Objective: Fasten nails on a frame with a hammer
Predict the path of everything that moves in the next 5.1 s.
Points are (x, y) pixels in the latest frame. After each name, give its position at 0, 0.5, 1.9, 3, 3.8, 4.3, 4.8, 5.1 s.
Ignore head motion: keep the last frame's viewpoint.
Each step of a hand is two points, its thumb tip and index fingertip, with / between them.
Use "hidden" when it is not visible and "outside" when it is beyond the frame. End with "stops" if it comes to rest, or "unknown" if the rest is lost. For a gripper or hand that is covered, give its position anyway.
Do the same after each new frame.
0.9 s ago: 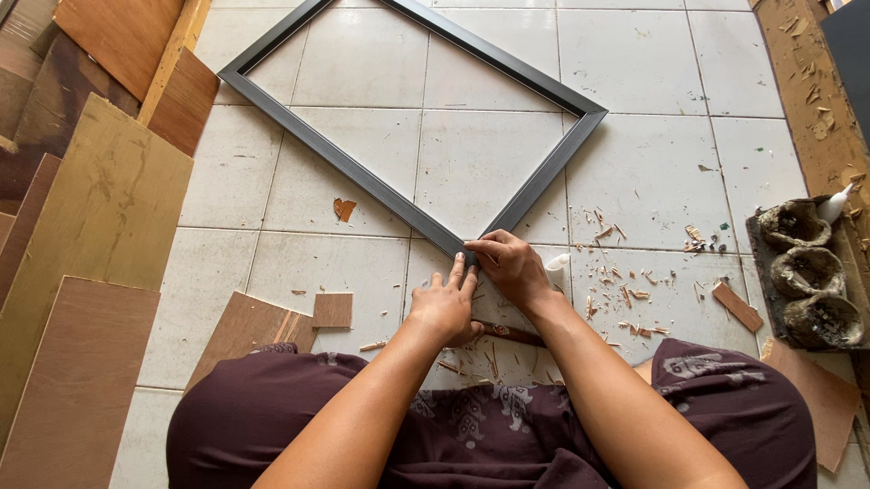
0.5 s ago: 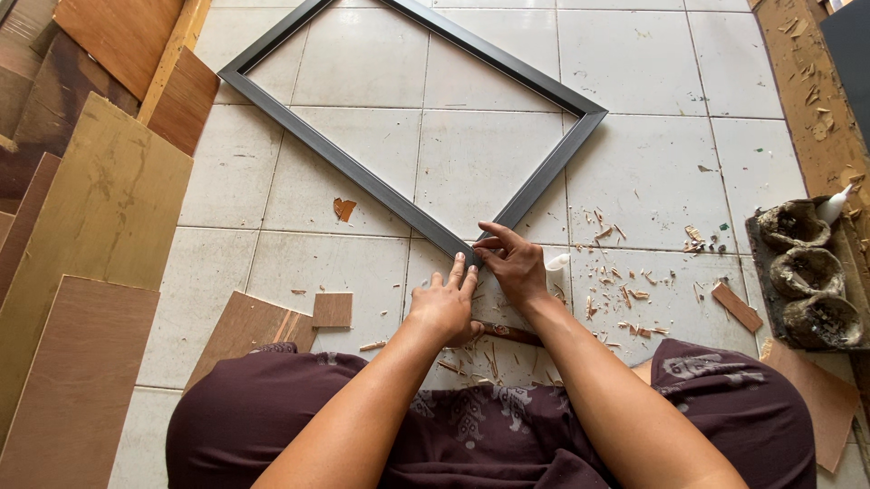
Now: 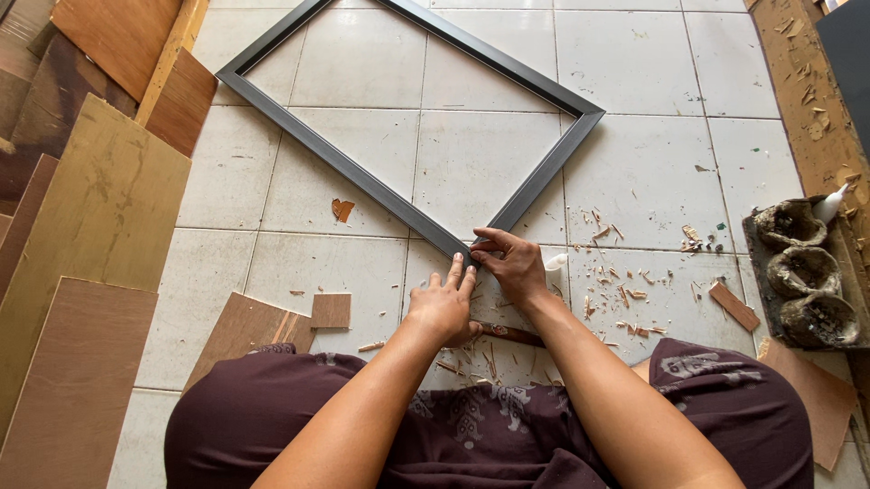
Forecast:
wooden-handled hammer: (500, 331) (500, 331) (501, 270) (502, 264) (498, 267) (500, 268) (495, 275) (492, 274)
left hand: (479, 330)/(469, 272) (479, 329)/(470, 271) (460, 309)/(471, 270) stops
right hand: (472, 255)/(470, 231) (470, 254)/(470, 232) (500, 275)/(494, 239) (494, 270)/(489, 231) (493, 270)/(484, 234) (496, 272)/(490, 235) (496, 284)/(481, 251) (496, 280)/(478, 248)

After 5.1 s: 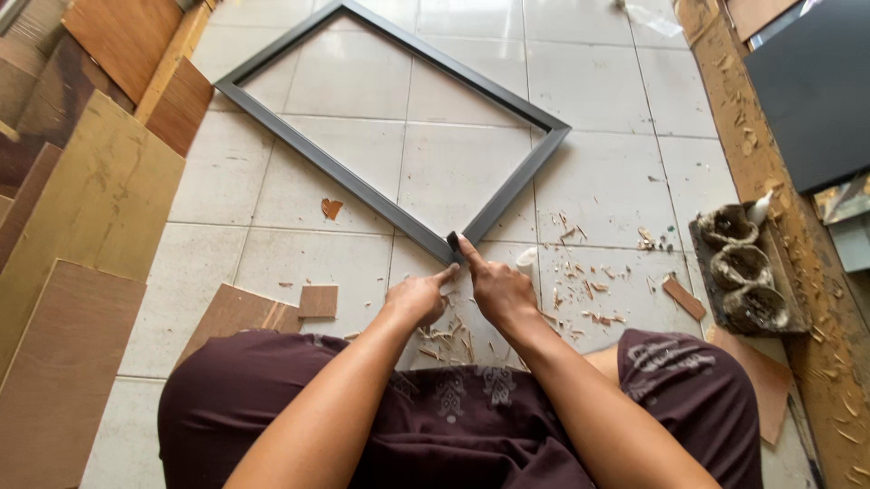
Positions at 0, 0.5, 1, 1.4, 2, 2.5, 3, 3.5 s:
dark grey picture frame: (393, 122) (393, 122) (393, 122) (393, 122) (448, 120) (481, 113) (423, 115) (431, 116)
wooden-handled hammer: (473, 264) (479, 261) (489, 273) (468, 320) stops
left hand: (448, 297)/(455, 268) (448, 296)/(457, 269) (445, 290)/(458, 271) (430, 239)/(419, 239) (451, 245)/(444, 235) (308, 182)/(314, 198) (389, 204)/(376, 206) (412, 230)/(368, 223)
right hand: (476, 268)/(460, 240) (478, 259)/(469, 230) (477, 264)/(486, 293) (451, 275)/(455, 264) (521, 203)/(522, 202) (590, 212)/(539, 206) (487, 240)/(481, 250) (470, 262)/(464, 253)

